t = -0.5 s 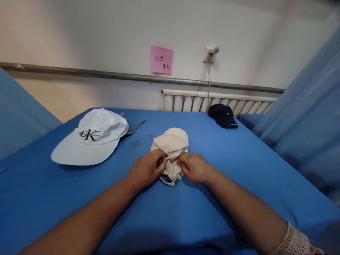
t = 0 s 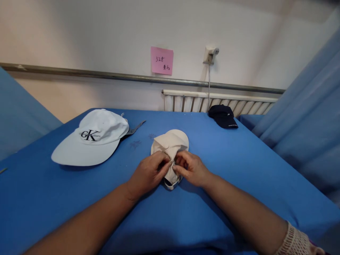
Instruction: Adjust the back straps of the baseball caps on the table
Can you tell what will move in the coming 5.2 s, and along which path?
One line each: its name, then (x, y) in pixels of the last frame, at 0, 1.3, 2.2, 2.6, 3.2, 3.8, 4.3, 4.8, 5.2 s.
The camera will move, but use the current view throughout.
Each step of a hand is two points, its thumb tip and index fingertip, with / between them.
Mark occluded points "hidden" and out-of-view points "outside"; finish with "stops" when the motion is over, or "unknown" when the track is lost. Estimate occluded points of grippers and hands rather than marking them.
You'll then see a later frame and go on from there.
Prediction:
beige baseball cap: (171, 152) (170, 154) (166, 159) (166, 155) (173, 152) (170, 152) (169, 152) (169, 150) (168, 143)
left hand: (169, 164)/(168, 166) (158, 151)/(157, 149) (149, 145)/(149, 145) (148, 143)/(148, 143) (155, 155)/(150, 156) (144, 150)/(144, 149) (147, 147)/(146, 148) (143, 143)/(142, 144) (141, 142)/(137, 142)
right hand: (174, 167)/(174, 160) (183, 161)/(184, 160) (184, 157)/(182, 155) (187, 158)/(185, 161) (186, 158)/(188, 161) (186, 155)/(190, 159) (186, 154)/(191, 160) (197, 147)/(200, 147) (196, 145)/(197, 148)

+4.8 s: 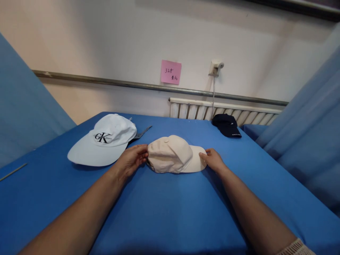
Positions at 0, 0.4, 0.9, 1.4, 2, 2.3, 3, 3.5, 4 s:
beige baseball cap: (174, 154) (174, 148) (174, 142) (173, 145) (175, 142) (174, 137) (256, 137) (260, 145) (257, 147)
left hand: (151, 147)/(150, 147) (150, 145)/(146, 145) (156, 154)/(160, 150) (148, 149)/(148, 147) (147, 150)/(149, 147) (160, 154)/(163, 153) (164, 156)/(166, 153) stops
right hand: (201, 153)/(204, 153) (201, 152)/(201, 154) (197, 153)/(198, 154) (196, 155)/(197, 156) (195, 153)/(197, 155) (194, 153)/(196, 154) (259, 157)/(265, 157) (267, 169)/(272, 169) (267, 170)/(273, 172)

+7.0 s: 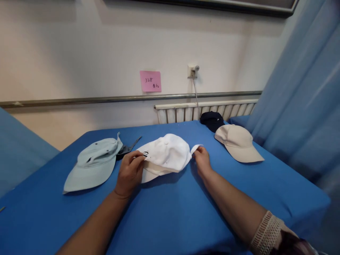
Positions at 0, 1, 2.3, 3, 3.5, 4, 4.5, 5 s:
white CK baseball cap: (164, 156) (168, 151) (154, 150) (152, 152) stops
left hand: (143, 161)/(146, 159) (153, 155)/(152, 147) (165, 174)/(166, 176) (166, 173)/(166, 174) (168, 169)/(171, 168) stops

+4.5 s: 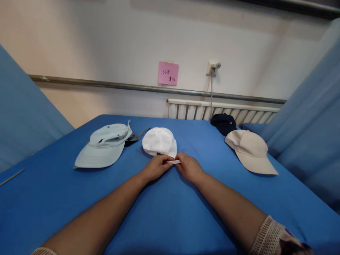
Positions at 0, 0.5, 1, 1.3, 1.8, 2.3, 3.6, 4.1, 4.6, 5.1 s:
left hand: (174, 165)/(177, 164) (174, 164)/(177, 165) (175, 163)/(176, 165) (173, 158)/(172, 162) (173, 159)/(173, 163) (173, 160)/(173, 164) (172, 162)/(173, 165) (164, 158)/(166, 153) (173, 163)/(173, 161) (168, 158)/(167, 157)

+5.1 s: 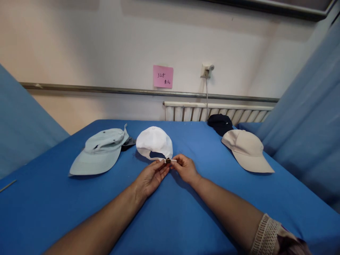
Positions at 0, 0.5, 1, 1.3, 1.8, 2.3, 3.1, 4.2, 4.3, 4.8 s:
right hand: (171, 162)/(171, 163) (170, 162)/(171, 163) (170, 163)/(171, 164) (170, 163)/(171, 163) (163, 161)/(164, 162) (163, 160)/(165, 161) (165, 157)/(169, 159) (164, 158)/(167, 161) stops

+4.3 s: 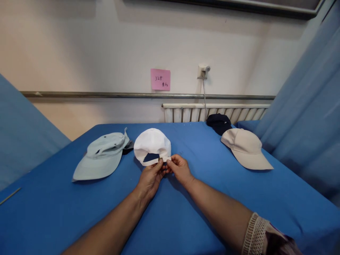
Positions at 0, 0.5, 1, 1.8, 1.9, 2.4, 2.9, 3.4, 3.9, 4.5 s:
right hand: (165, 160)/(168, 163) (166, 162)/(167, 164) (171, 154)/(168, 161) (169, 158)/(169, 162) (169, 158)/(168, 161) (168, 159)/(170, 162) (169, 162)/(169, 163) (171, 156)/(167, 162) (171, 160)/(168, 162) (167, 161)/(168, 162)

